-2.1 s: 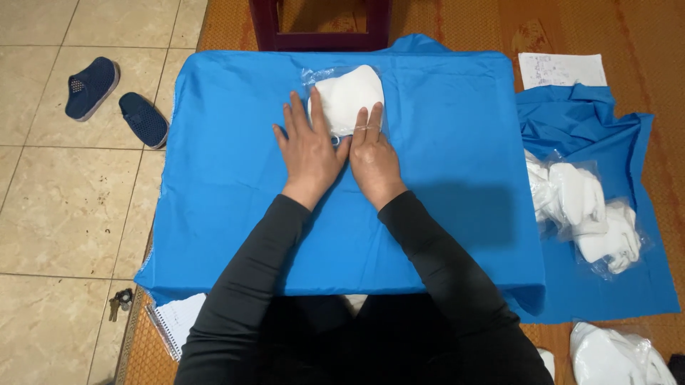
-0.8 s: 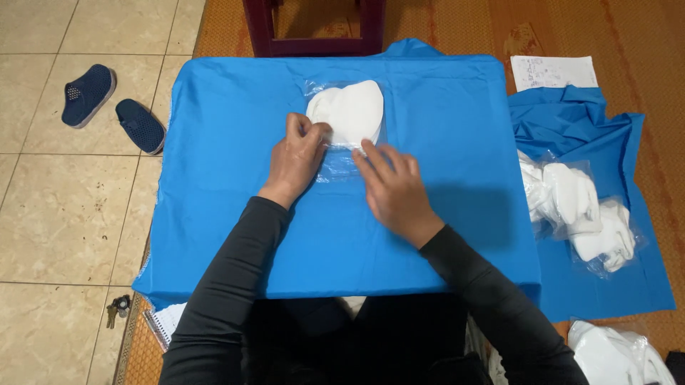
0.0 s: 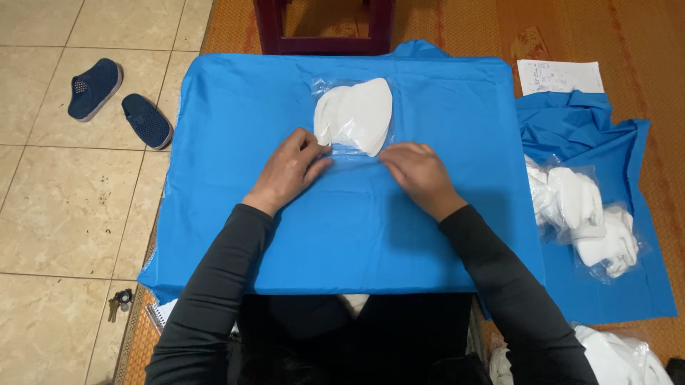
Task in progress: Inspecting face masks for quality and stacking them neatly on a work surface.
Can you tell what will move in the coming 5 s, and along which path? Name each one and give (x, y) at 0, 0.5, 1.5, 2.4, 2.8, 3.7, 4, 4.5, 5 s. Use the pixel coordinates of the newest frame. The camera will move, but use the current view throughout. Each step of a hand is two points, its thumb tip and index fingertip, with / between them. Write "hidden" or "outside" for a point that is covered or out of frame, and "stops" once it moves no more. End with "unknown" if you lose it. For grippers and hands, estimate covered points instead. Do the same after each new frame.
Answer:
clear packet of white masks: (353, 117) (355, 114) (372, 155) (628, 180) (585, 252) (516, 367) stops
clear plastic bag: (610, 356) (610, 356) (610, 356) (610, 356) (610, 356) (605, 356) (593, 352) (653, 330) (452, 155)
bundle of white masks: (610, 358) (610, 358) (610, 358) (610, 358) (610, 358) (605, 356) (593, 352) (653, 330) (447, 145)
left hand: (331, 158)/(328, 153) (331, 140)/(316, 143) (358, 187)/(357, 164) (380, 226)/(379, 194) (376, 232)/(381, 203) (377, 236)/(384, 213) (378, 236)/(386, 217) (378, 233)/(387, 218) (386, 144)/(384, 127)
right hand: (386, 161)/(382, 159) (383, 137)/(380, 140) (399, 190)/(428, 147) (628, 208)/(639, 194) (550, 207)/(546, 207) (581, 355)/(630, 378) (594, 355)/outside (660, 336)/(668, 322) (465, 169)/(474, 135)

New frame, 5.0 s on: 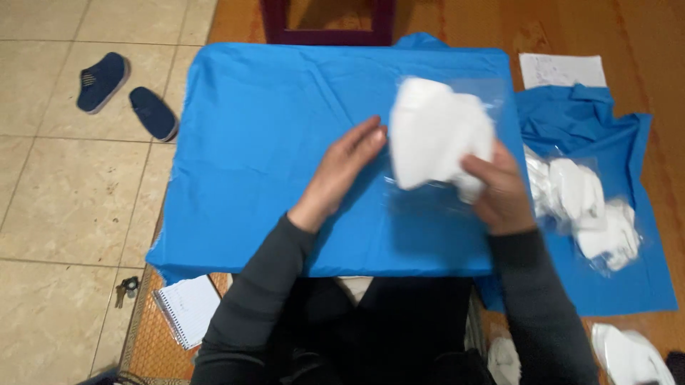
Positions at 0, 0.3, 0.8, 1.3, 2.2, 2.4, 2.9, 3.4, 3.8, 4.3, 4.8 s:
clear plastic bag: (444, 144) (374, 121) (364, 99) (348, 102) (264, 111) (255, 113) (240, 113) stops
bundle of white masks: (439, 135) (362, 113) (360, 94) (354, 102) (443, 120) (467, 109) (462, 88) (456, 92) stops
white face mask: hidden hidden hidden hidden hidden hidden hidden (479, 92) (491, 87) (378, 106) (373, 117)
left hand: (379, 132)/(379, 118) (348, 97)/(344, 88) (361, 108)/(343, 80) (324, 88)/(331, 70) (245, 52)/(239, 57) (245, 68)/(241, 57) (266, 90)/(245, 62) (340, 123)/(346, 113) (342, 127)/(350, 117) (349, 124)/(341, 97) (326, 126)/(331, 116)
right hand: (458, 160)/(467, 126) (388, 137)/(398, 105) (348, 171)/(352, 138) (397, 146)/(394, 118) (458, 120)/(462, 98) (482, 104)/(494, 85) (485, 109)/(506, 94) (493, 105)/(508, 102) (517, 102)/(519, 97) (404, 123)/(402, 116) (400, 126)/(396, 111)

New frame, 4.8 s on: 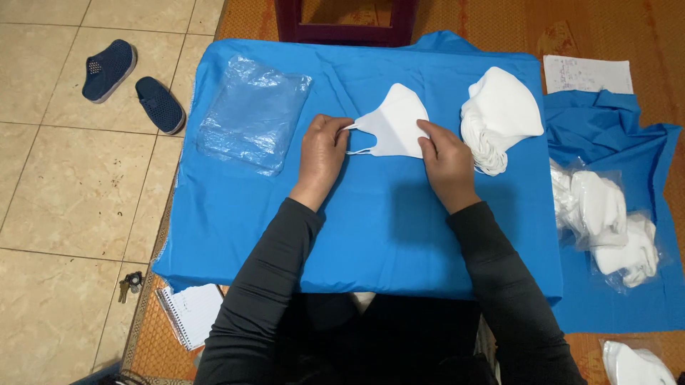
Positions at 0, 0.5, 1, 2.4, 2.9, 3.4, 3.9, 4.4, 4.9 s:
white face mask: hidden hidden hidden (523, 100) (414, 111) (400, 126) stops
left hand: (344, 131)/(350, 121) (341, 136)/(350, 126) (347, 139)/(350, 121) (349, 132)/(349, 116) (379, 142)/(361, 96) (349, 135)/(352, 120) (340, 134)/(348, 125) (350, 136)/(347, 119) (349, 128)/(345, 113)
right hand: (423, 136)/(420, 120) (420, 141)/(415, 134) (420, 144)/(416, 132) (553, 112)/(558, 108) (444, 130)/(451, 105) (425, 134)/(426, 113) (418, 139)/(417, 127) (479, 112)/(474, 108) (515, 120)/(542, 109)

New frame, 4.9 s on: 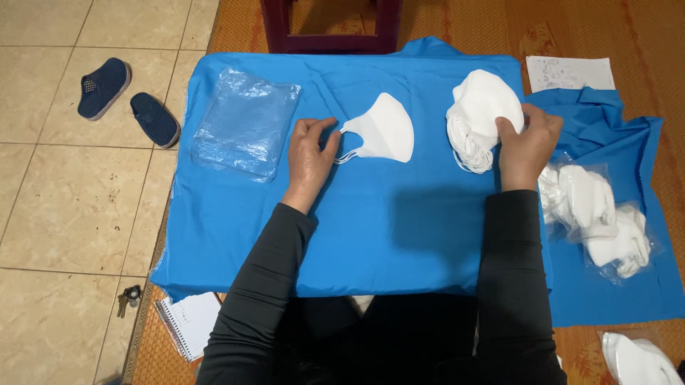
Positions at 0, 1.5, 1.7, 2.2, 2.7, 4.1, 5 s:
white face mask: (490, 106) (461, 90) (399, 113) (382, 112) (376, 123) stops
left hand: (338, 133)/(334, 118) (358, 138)/(345, 105) (366, 145)/(344, 98) (378, 152)/(356, 101) (336, 136)/(338, 121) stops
right hand: (499, 119)/(523, 106) (498, 109)/(511, 107) (448, 122)/(466, 98) (432, 128)/(448, 100) (416, 138)/(415, 116) (503, 120)/(548, 100) (520, 108)/(528, 109)

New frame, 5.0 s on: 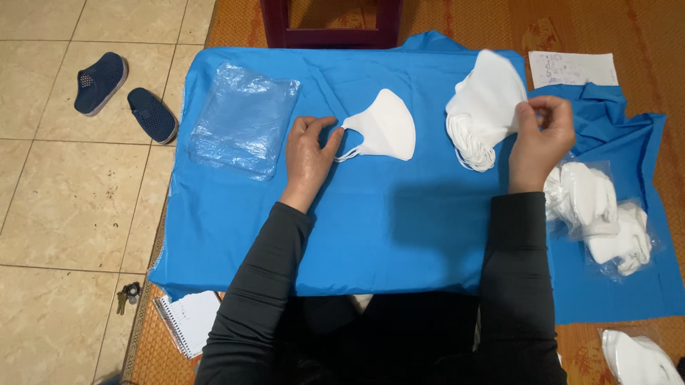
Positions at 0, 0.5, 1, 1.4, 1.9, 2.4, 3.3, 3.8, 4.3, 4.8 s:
white face mask: (491, 94) (409, 110) (386, 120) (382, 127) (385, 127) (385, 128) (385, 128) (385, 128) hidden hidden
white face mask: hidden hidden hidden hidden hidden (493, 104) (498, 98) (471, 88) (389, 116) (382, 125)
left hand: (340, 130)/(333, 118) (369, 146)/(345, 94) (335, 130)/(337, 116) (339, 142)/(338, 125) (339, 138)/(336, 124) (342, 129)/(334, 117) (341, 132)/(335, 119) (354, 133)/(347, 108) (338, 130)/(338, 107) (338, 139)/(337, 123)
right hand: (524, 104)/(531, 105) (445, 118)/(461, 92) (417, 130)/(418, 108) (409, 136)/(403, 120) (418, 130)/(414, 121) (503, 117)/(544, 98) (525, 117)/(532, 102) (501, 103)/(505, 102) (421, 131)/(428, 100) (411, 136)/(401, 119)

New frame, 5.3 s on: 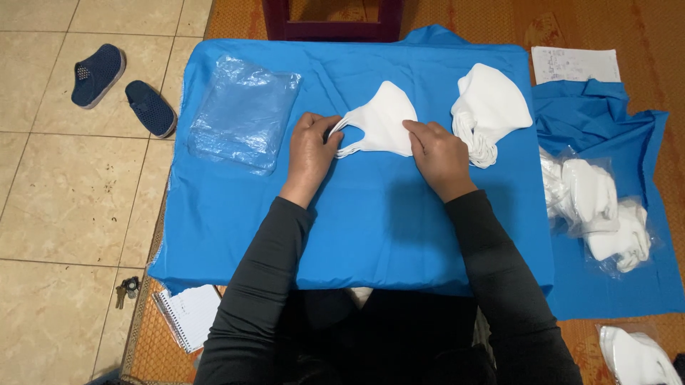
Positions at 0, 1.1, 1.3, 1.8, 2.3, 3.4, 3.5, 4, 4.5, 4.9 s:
white face mask: hidden (494, 98) (496, 99) (504, 88) (411, 99) (385, 120) stops
left hand: (341, 135)/(339, 119) (342, 125)/(338, 111) (342, 124)/(338, 111) (343, 124)/(339, 111) (381, 151)/(358, 94) (337, 132)/(340, 119) (337, 132)/(340, 121) (347, 131)/(336, 110) stops
right hand: (414, 133)/(406, 124) (523, 109)/(528, 109) (526, 109)/(528, 110) (541, 102)/(542, 101) (449, 116)/(461, 96) (413, 135)/(405, 121) (412, 135)/(404, 123) (507, 108)/(510, 89) (510, 114)/(532, 97) (530, 104)/(531, 106)

